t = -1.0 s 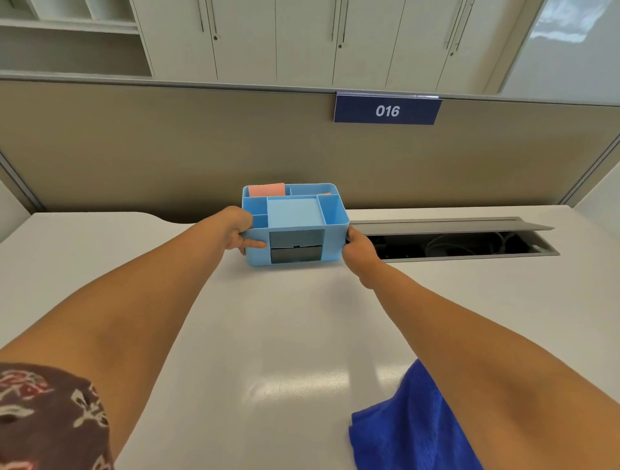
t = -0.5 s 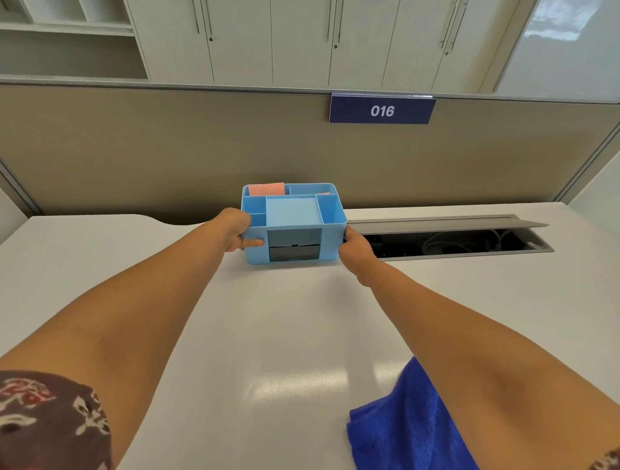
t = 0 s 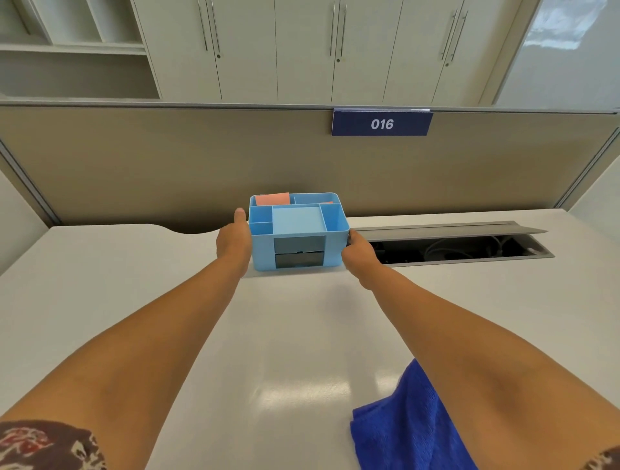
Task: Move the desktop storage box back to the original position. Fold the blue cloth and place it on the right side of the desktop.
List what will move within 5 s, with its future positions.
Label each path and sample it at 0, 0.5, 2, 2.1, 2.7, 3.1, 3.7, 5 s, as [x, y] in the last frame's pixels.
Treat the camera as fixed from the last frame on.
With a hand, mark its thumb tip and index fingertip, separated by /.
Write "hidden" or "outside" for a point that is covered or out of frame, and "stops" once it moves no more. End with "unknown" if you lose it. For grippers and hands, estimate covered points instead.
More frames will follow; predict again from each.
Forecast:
blue cloth: [411, 428] [411, 428] [439, 462] outside [428, 387] [478, 382] [612, 310] [581, 271]
left hand: [238, 211]/[251, 225] [237, 210]/[255, 225] [392, 441]/[388, 447] [413, 422]/[412, 430] [468, 330]/[478, 332] [443, 307]/[421, 275] [569, 297]/[549, 278] [583, 258]/[580, 251]
right hand: [343, 250]/[340, 233] [339, 250]/[340, 230] [497, 443]/[469, 397] [489, 434]/[484, 374] [472, 391]/[470, 368] [502, 340]/[497, 329] outside outside

